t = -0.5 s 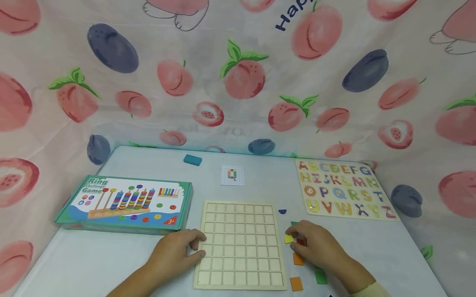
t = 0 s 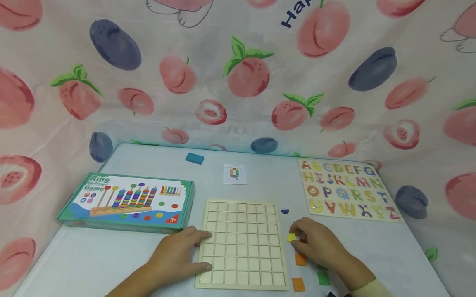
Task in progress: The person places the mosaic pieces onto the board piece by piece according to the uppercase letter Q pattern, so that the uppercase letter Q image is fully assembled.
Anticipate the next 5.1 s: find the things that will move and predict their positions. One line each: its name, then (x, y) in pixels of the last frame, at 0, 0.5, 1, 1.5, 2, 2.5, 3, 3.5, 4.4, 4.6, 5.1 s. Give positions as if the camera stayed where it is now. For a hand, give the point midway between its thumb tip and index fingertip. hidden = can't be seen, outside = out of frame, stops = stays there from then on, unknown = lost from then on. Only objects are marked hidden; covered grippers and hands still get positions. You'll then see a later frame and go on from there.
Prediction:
wooden grid board: (242, 243) (242, 241) (242, 235) (241, 228) (240, 223) stops
yellow quarter-circle mosaic piece: (292, 238) (291, 234) (271, 218) (246, 203) (233, 199) stops
left hand: (213, 252) (212, 258) (213, 252) (212, 244) (213, 242) stops
right hand: (292, 238) (292, 235) (271, 219) (247, 204) (234, 198) (234, 200) (235, 200) (259, 205) (322, 239) stops

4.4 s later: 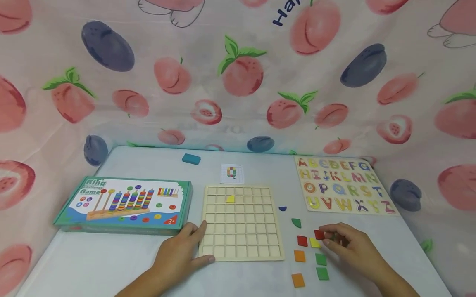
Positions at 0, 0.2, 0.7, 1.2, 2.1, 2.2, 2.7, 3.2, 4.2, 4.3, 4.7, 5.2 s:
red square mosaic piece: (319, 234) (319, 234) (319, 234) (310, 225) (248, 198) (245, 198) (239, 199) stops
right hand: (320, 235) (321, 232) (320, 234) (310, 225) (250, 198) (247, 198) (240, 199) (242, 198) (279, 206) (284, 208) (301, 219) (313, 240)

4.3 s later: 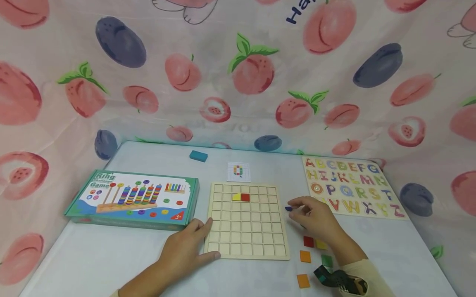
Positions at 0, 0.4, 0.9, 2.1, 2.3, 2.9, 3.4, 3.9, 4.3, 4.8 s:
yellow quarter-circle mosaic piece: (321, 245) (321, 245) (321, 245) (319, 239) (316, 231) (292, 213) (273, 202) (259, 197) (254, 198) (253, 198)
right hand: (290, 208) (307, 219) (319, 241) (321, 237) (317, 230) (294, 211) (276, 200) (260, 194) (254, 196) (255, 196)

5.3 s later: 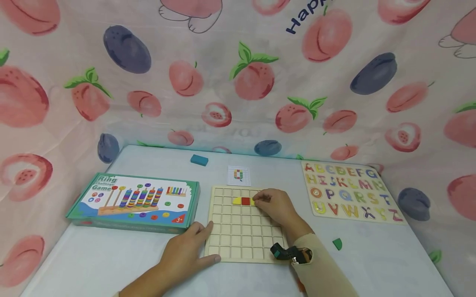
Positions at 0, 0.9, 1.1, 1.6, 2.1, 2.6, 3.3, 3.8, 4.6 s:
green square mosaic piece: (327, 264) (327, 264) (327, 264) (327, 264) (327, 264) (324, 263) (308, 239) (283, 215) (256, 210)
right hand: (256, 201) (291, 211) (300, 216) (322, 247) (325, 262) (323, 259) (308, 234) (284, 209) (257, 205)

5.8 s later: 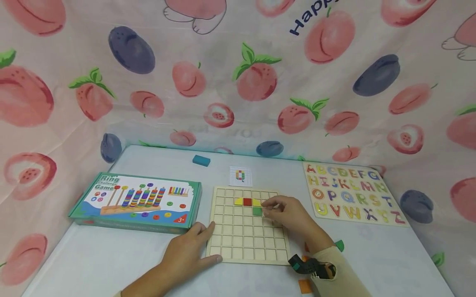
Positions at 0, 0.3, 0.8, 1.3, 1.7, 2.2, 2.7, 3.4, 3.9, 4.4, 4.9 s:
green square mosaic piece: (330, 281) (330, 281) (330, 281) (330, 281) (330, 281) (329, 278) (308, 250) (268, 222) (259, 220) stops
right hand: (264, 210) (276, 219) (300, 237) (327, 270) (330, 282) (328, 279) (307, 251) (268, 222) (259, 221) stops

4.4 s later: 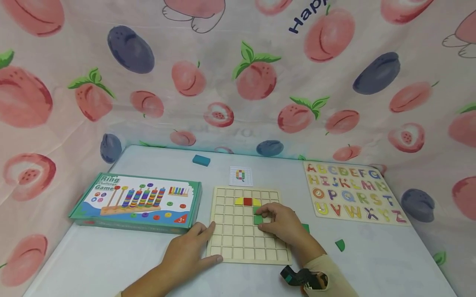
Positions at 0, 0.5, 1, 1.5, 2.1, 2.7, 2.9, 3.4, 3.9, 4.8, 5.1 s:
orange square mosaic piece: (306, 286) (306, 286) (306, 286) (306, 286) (306, 286) (306, 286) (306, 286) (306, 280) (289, 248) (248, 211) (239, 210)
right hand: (258, 220) (258, 220) (259, 218) (277, 216) (301, 249) (308, 283) (305, 283) (304, 278) (289, 248) (249, 211) (241, 210)

